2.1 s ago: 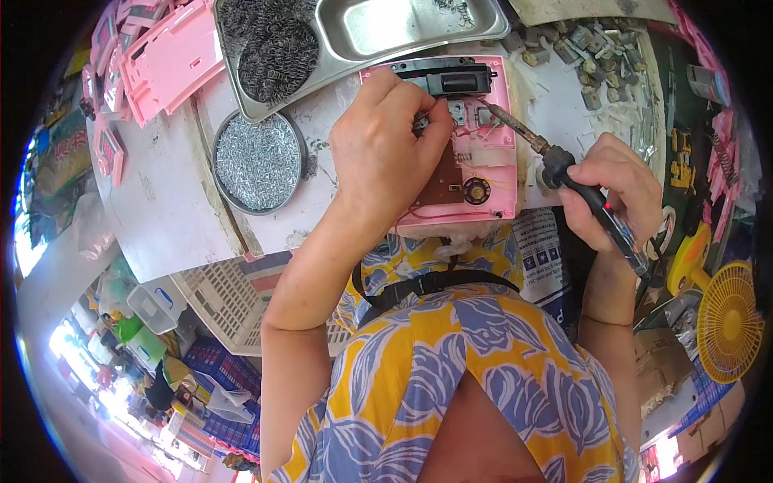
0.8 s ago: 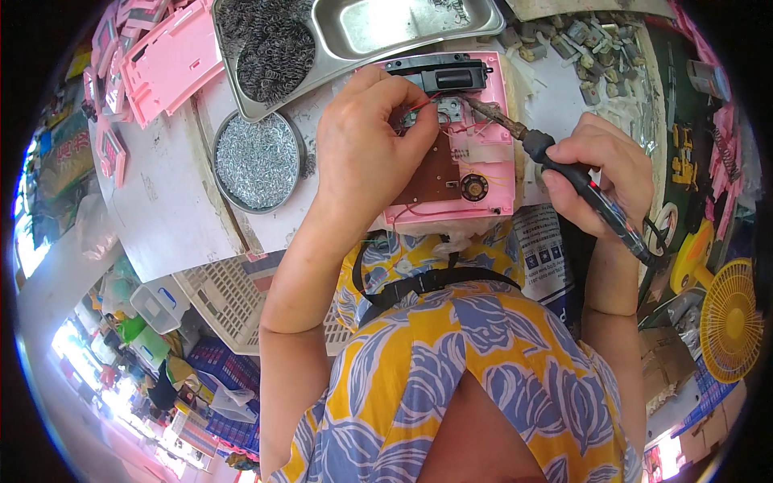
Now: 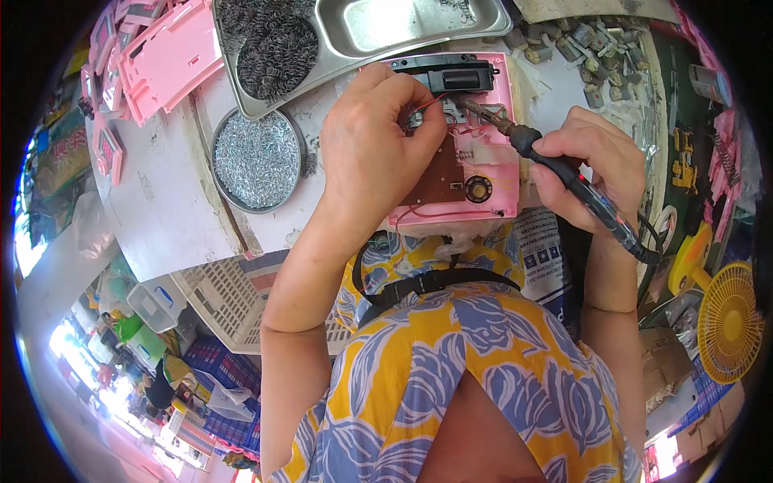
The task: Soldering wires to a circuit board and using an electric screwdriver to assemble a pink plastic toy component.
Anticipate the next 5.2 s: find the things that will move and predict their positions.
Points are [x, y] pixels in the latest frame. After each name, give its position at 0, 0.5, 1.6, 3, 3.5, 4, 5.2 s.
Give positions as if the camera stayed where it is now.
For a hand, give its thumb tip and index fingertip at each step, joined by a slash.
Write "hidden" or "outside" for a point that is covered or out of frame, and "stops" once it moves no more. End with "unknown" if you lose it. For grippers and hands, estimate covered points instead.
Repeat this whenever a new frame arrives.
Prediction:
black soldering iron: [551, 159] [553, 160] [569, 169] [552, 158] [553, 161] [561, 166] [576, 174]
right hand: [535, 167]/[545, 147] [536, 166]/[547, 147] [551, 172]/[565, 152] [535, 165]/[547, 147] [536, 168]/[549, 150] [541, 170]/[556, 151] [565, 182]/[580, 159]

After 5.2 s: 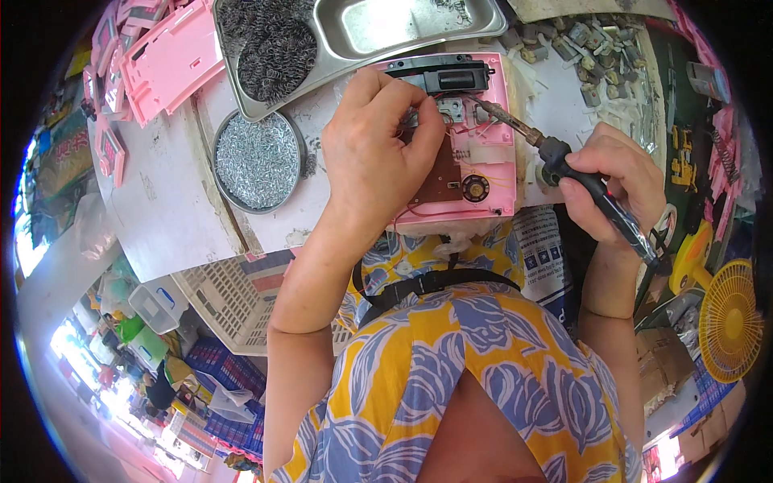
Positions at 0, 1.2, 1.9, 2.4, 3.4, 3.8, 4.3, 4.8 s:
black soldering iron: [574, 171] [560, 129] [605, 239] [584, 232] [607, 230] [603, 232] [594, 239] [589, 236]
left hand: [429, 106]/[420, 102] [478, 172]/[472, 166] [476, 173]/[476, 167] [471, 172]/[476, 166] [465, 183]/[478, 175] [465, 189]/[480, 179] stops
right hand: [563, 180]/[577, 157] [502, 160]/[506, 125] [591, 246]/[600, 225] [567, 241]/[574, 224] [603, 244]/[608, 219] [594, 246]/[601, 222] [580, 251]/[587, 229] [571, 247]/[578, 230]

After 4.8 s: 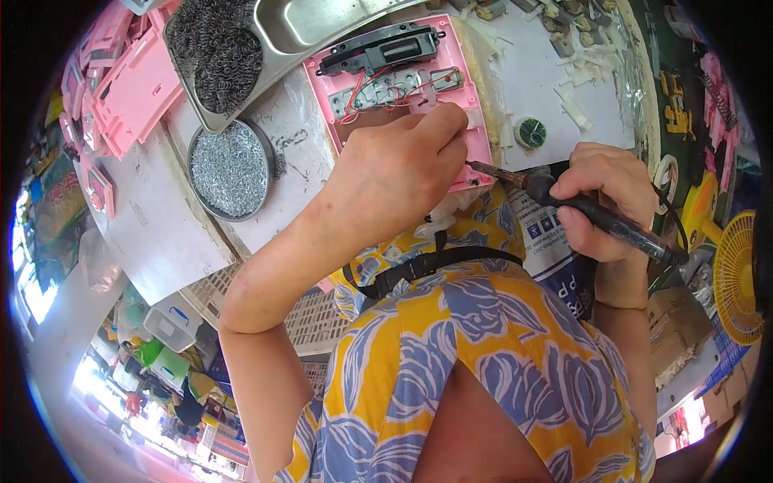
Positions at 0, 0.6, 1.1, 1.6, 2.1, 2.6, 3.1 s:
black soldering iron: [563, 194] [616, 203] [738, 235] [744, 167] hidden hidden hidden
left hand: [440, 166]/[447, 152] [438, 168]/[446, 155] [431, 159]/[440, 150] [436, 163]/[445, 146] [437, 162]/[445, 141] [418, 111]/[438, 82] [404, 109]/[438, 77]
right hand: [559, 210]/[564, 191] [623, 221]/[627, 192] [739, 239]/[739, 239] [738, 148]/[736, 143] [561, 164]/[554, 147] [478, 150]/[487, 118] [460, 80]/[483, 81]

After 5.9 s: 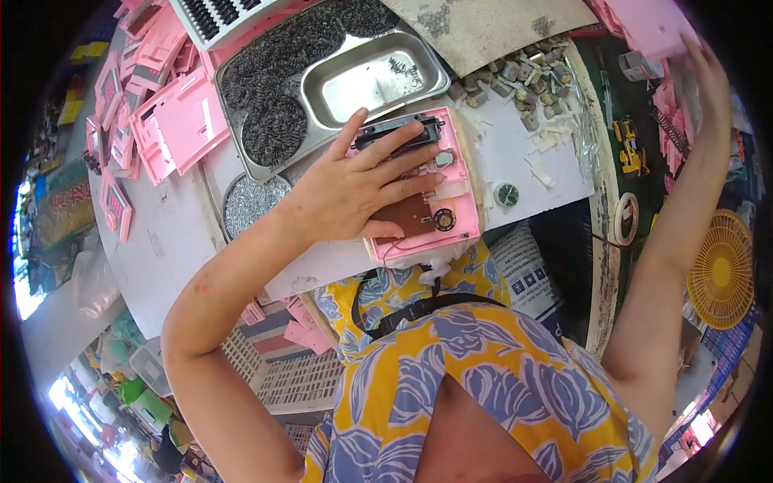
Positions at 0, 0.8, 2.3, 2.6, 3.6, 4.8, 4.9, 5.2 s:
pink plastic cover with slot: hidden [421, 177] [408, 186] stops
gray electric screwdriver: hidden hidden hidden [288, 8] [399, 195] [595, 281] [587, 266] [627, 266]
left hand: [407, 239]/[433, 177] [403, 229]/[356, 156] [272, 212]/[261, 209] [258, 204]/[251, 217] [301, 210]/[288, 203] [456, 240]/[447, 237] [456, 242]/[453, 234] [461, 243]/[465, 231]

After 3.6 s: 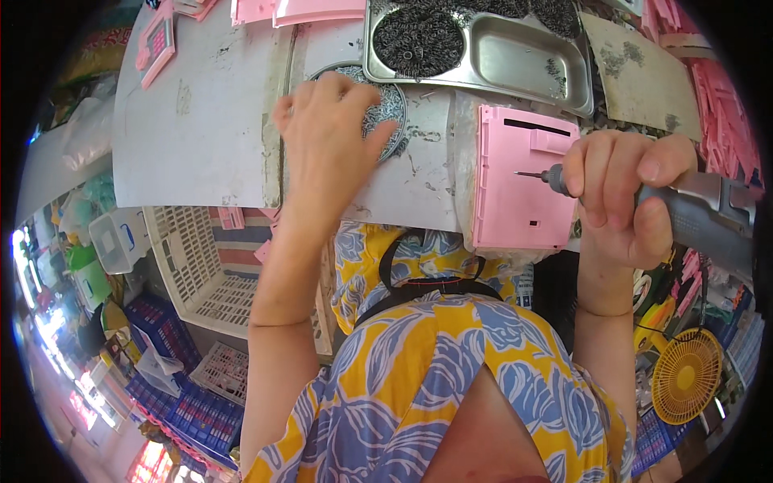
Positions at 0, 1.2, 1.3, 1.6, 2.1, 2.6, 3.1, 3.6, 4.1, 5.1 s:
gray electric screwdriver: [682, 211] [650, 328] [657, 313] [698, 322] [697, 323] [699, 300] [681, 255] [698, 258] [698, 159] [670, 169]
left hand: [401, 131]/[394, 117] [536, 241]/[534, 234] [533, 242]/[539, 234] [540, 246]/[556, 238] [544, 250]/[558, 242] [554, 215]/[563, 210] [539, 196]/[528, 195] [541, 205]/[552, 197] [372, 118]/[362, 114] [490, 180]/[485, 168]
right hand: [655, 223]/[648, 170] [591, 295]/[609, 287] [607, 304]/[624, 285] [667, 359]/[684, 318] [667, 366]/[683, 328] [678, 306]/[692, 272] [615, 212]/[635, 198] [679, 289]/[684, 245] [651, 130]/[654, 121] [651, 211]/[636, 151]

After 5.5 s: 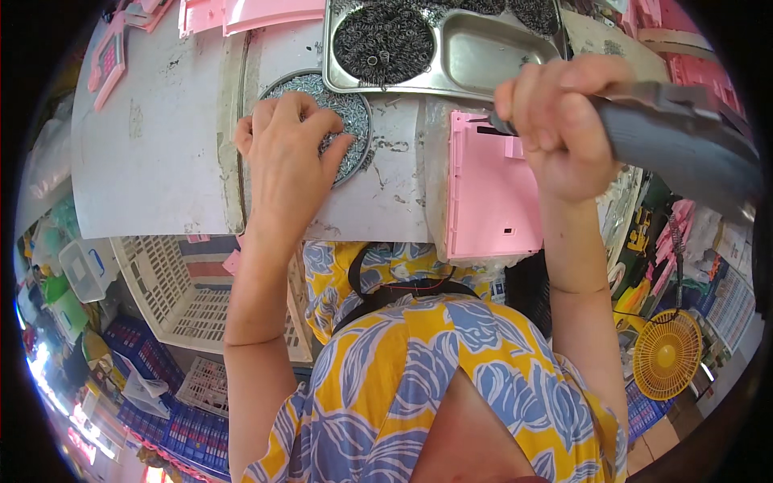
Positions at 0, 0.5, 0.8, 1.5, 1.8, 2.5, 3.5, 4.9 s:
gray electric screwdriver: [640, 133] [618, 105] [663, 221] [663, 276] [632, 209] [632, 281] [550, 367] [721, 180]
left hand: [345, 138]/[338, 126] [329, 114]/[313, 121] [436, 182]/[431, 179] [455, 218]/[459, 207] [416, 173]/[399, 173] [452, 205]/[451, 197] [441, 217]/[470, 203] [131, 61]/[114, 76]
right hand: [570, 112]/[573, 84] [503, 94]/[515, 80] [645, 251]/[630, 171] [642, 336]/[638, 263] [566, 210]/[562, 163] [574, 307]/[573, 233] [459, 332]/[479, 318] [684, 200]/[704, 125]

